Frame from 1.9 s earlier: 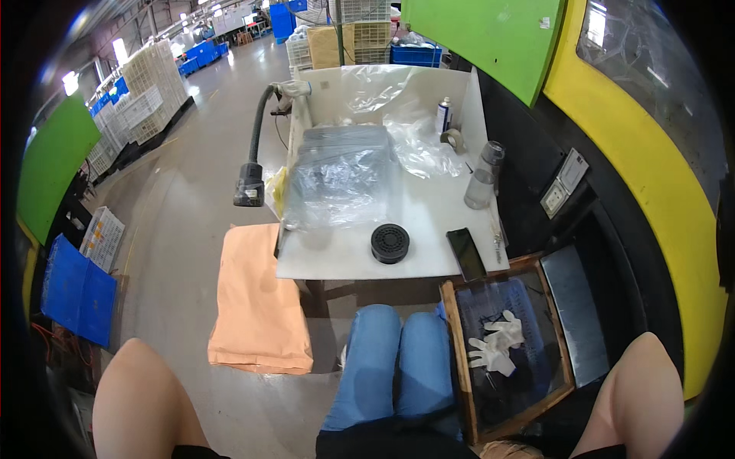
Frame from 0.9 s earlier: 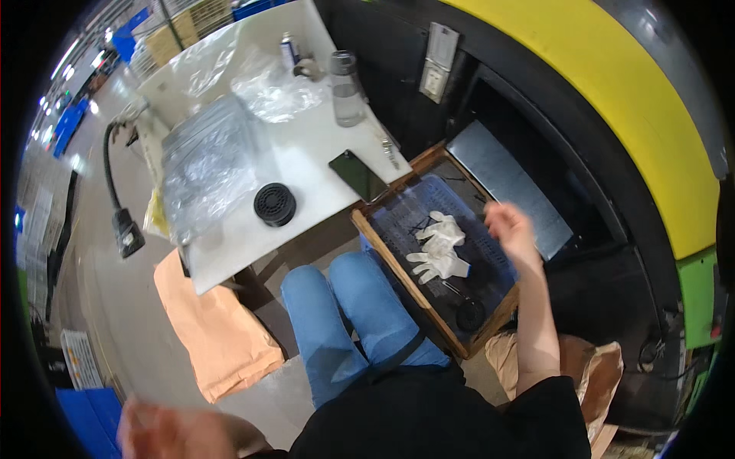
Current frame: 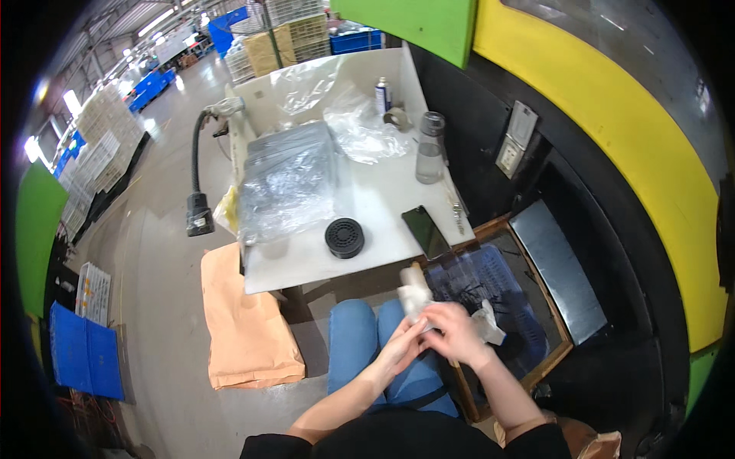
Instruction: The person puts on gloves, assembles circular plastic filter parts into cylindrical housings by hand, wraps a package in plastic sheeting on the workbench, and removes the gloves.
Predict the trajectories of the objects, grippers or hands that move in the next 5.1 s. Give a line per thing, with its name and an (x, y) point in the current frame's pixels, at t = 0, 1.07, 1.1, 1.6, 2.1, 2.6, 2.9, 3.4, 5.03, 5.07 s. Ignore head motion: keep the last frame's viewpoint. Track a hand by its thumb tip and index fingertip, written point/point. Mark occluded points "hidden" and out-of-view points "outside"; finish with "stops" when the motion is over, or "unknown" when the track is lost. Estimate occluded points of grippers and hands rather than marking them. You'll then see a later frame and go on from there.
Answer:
left hand: (419, 319)/(426, 311) (440, 342)/(439, 331) (444, 344)/(444, 332) (437, 350)/(434, 344) (438, 375)/(437, 372) (446, 385)/(429, 385) (452, 355)/(443, 358) (465, 331)/(463, 326) (388, 338)/(384, 298) (380, 337)/(374, 296)
right hand: (427, 332)/(425, 315) (441, 318)/(441, 314) (447, 314)/(444, 312) (475, 299)/(460, 287) (454, 286)/(427, 277) (507, 323)/(512, 331) (496, 331)/(498, 328) (486, 333)/(494, 325) (449, 426)/(454, 416) (447, 425)/(452, 416)

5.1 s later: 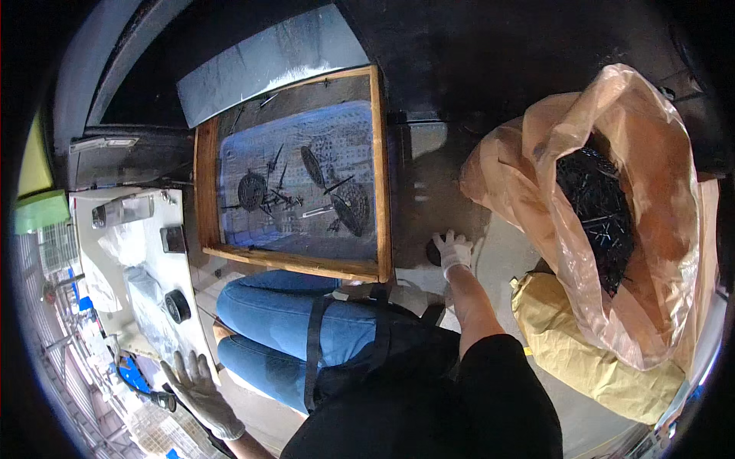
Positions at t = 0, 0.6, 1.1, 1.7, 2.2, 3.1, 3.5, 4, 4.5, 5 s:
black perforated plastic disc: (439, 251) (430, 258) (214, 336) (196, 356) (201, 354) (174, 316) (177, 304) (175, 311) stops
black perforated plastic disc: (253, 190) (253, 190) (253, 190) (253, 190) (253, 190) (233, 204) (261, 185) (179, 255) (187, 336) (184, 361)
left hand: (169, 389)/(162, 363) (248, 347)/(250, 313) (220, 342)/(219, 325) (182, 336)/(191, 330) (196, 346)/(203, 340) (164, 314)/(170, 315) (193, 304)/(169, 290) (181, 315)/(155, 302) (193, 327)/(193, 314) (194, 343)/(189, 332)
right hand: (443, 248)/(436, 236) (440, 268)/(434, 265) (209, 286)/(197, 270) (177, 327)/(188, 337) (187, 343)/(196, 334) (236, 248)/(234, 224) (253, 210)/(250, 197) (184, 255)/(180, 245) (188, 307)/(201, 308) (182, 344)/(192, 324)

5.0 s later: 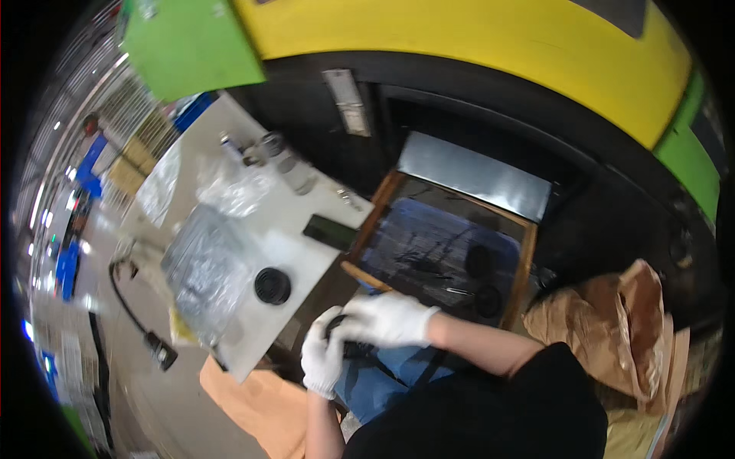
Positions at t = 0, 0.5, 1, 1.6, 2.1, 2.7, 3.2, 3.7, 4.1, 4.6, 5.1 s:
black perforated plastic disc: (348, 335) (338, 356) (325, 333) (290, 292) (281, 283) (274, 283) stops
black perforated plastic disc: (487, 301) (487, 301) (487, 301) hidden hidden (481, 286) (367, 311) (355, 333) (338, 333) (344, 337) (337, 337)
black perforated plastic disc: (479, 262) (479, 262) (479, 262) (479, 262) (479, 262) (467, 255) (396, 248) hidden hidden hidden hidden
left hand: (339, 327)/(337, 315) (296, 325)/(303, 311) (302, 325)/(298, 310) (285, 280)/(285, 280) (299, 294)/(282, 265) (350, 293)/(331, 266) (363, 303)/(367, 291) (367, 313)/(365, 298) (329, 304)/(331, 287) (337, 288)/(346, 272) (334, 281)/(342, 264)
right hand: (349, 320)/(353, 311) (312, 322)/(309, 331) (325, 318)/(319, 316) (413, 258)/(411, 268) (476, 281)/(490, 270) (466, 277)/(474, 278) (407, 272)/(399, 276) (414, 284)/(412, 277) (363, 284)/(361, 295) (347, 283)/(350, 291) (361, 271)/(347, 285)

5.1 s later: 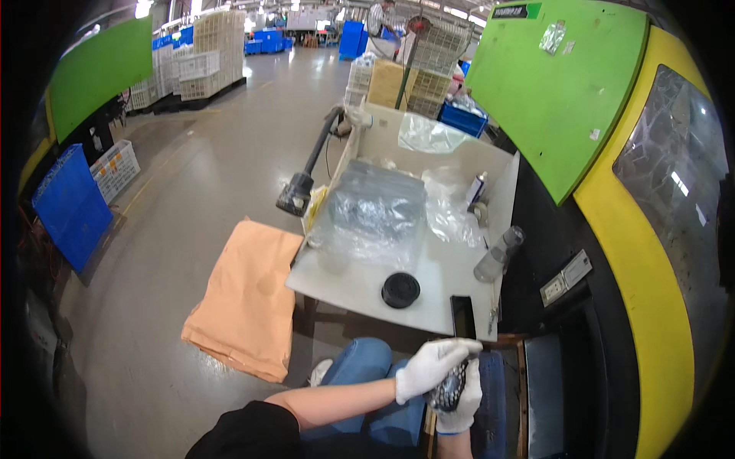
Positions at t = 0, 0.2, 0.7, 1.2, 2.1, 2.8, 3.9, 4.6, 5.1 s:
black perforated plastic disc: (449, 383) (437, 380) (427, 310) (402, 286) stops
black perforated plastic disc: hidden hidden hidden (477, 422) (439, 376) (439, 389) (432, 403) (399, 376) (410, 348)
left hand: (461, 350)/(472, 347) (444, 357)/(452, 350) (433, 298)/(428, 297) (404, 305)/(410, 279) (427, 357)/(429, 363) (430, 370)/(427, 378) (443, 369)/(456, 368) (402, 350)/(407, 344) (419, 322)/(421, 322)
right hand: (476, 364)/(457, 359) (451, 365)/(450, 365) (483, 367)/(463, 368) (475, 438)/(472, 441) (452, 387)/(452, 387) (472, 384)/(464, 387) (456, 379)/(444, 372) (418, 361)/(413, 362) (449, 362)/(431, 367)

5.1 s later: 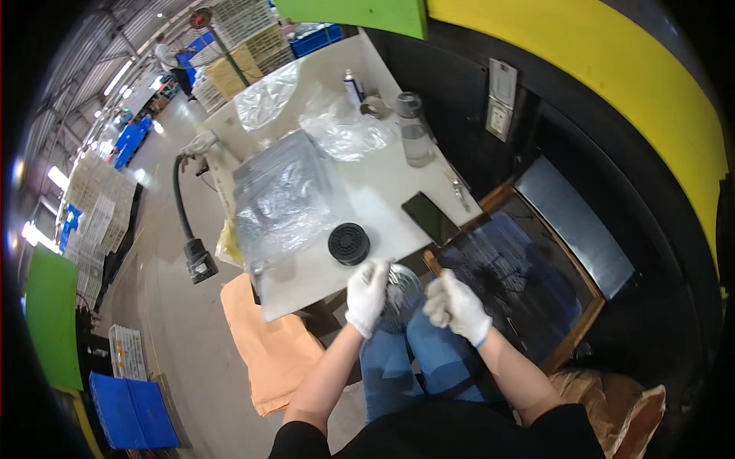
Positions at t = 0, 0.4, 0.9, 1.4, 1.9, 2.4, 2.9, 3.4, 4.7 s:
black perforated plastic disc: (396, 294) (348, 240) stops
bunch of black plastic sprues: (505, 279) (505, 279) (505, 279) (485, 279) (500, 272) (665, 369) hidden hidden hidden
left hand: (382, 266)/(387, 261) (348, 228)/(333, 219) (363, 264)/(361, 227) (377, 279)/(360, 241) (340, 388)/(319, 380) (351, 383)/(350, 382) (339, 379)/(343, 386) (344, 394)/(345, 398) (499, 451)/(500, 449)
right hand: (445, 277)/(433, 293) (493, 322)/(506, 313) (523, 271)/(542, 268) (477, 285)/(487, 272) (498, 267)/(498, 266) (674, 360)/(675, 356) (651, 413)/(652, 415) (543, 350)/(549, 336) (431, 413)/(434, 387)

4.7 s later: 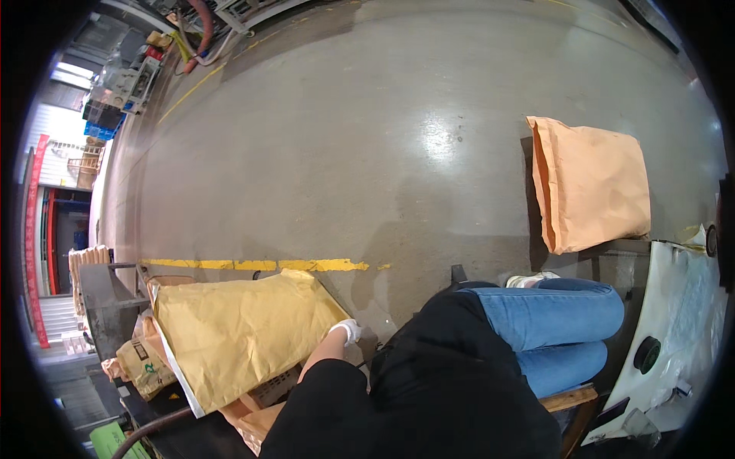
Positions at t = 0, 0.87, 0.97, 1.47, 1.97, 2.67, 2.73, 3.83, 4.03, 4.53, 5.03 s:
black perforated plastic disc: hidden (602, 387) (616, 394) (603, 413) (610, 429) (595, 413) (597, 411) (647, 355) stops
black perforated plastic disc: (502, 433) (502, 433) (502, 433) (502, 433) (502, 433) (502, 433) (502, 433) (510, 428) (532, 431) (584, 410) (582, 412)
left hand: (358, 333)/(355, 330) (602, 288)/(598, 293) (615, 354)/(611, 356) (607, 404)/(602, 404) (623, 411)/(621, 415) (616, 403)/(611, 402) (612, 402)/(607, 403) (624, 366)/(643, 365) (595, 416)/(618, 412) (593, 403)/(586, 405) (603, 411)/(588, 415)
right hand: (487, 337)/(506, 347) (579, 416)/(589, 406) (587, 405)/(599, 401) (605, 408)/(598, 405) (609, 426)/(609, 415) (599, 401)/(603, 392) (595, 402)/(598, 401) (515, 442)/(510, 444) (536, 445)/(535, 448) (563, 435)/(567, 425) (594, 412)/(581, 407)

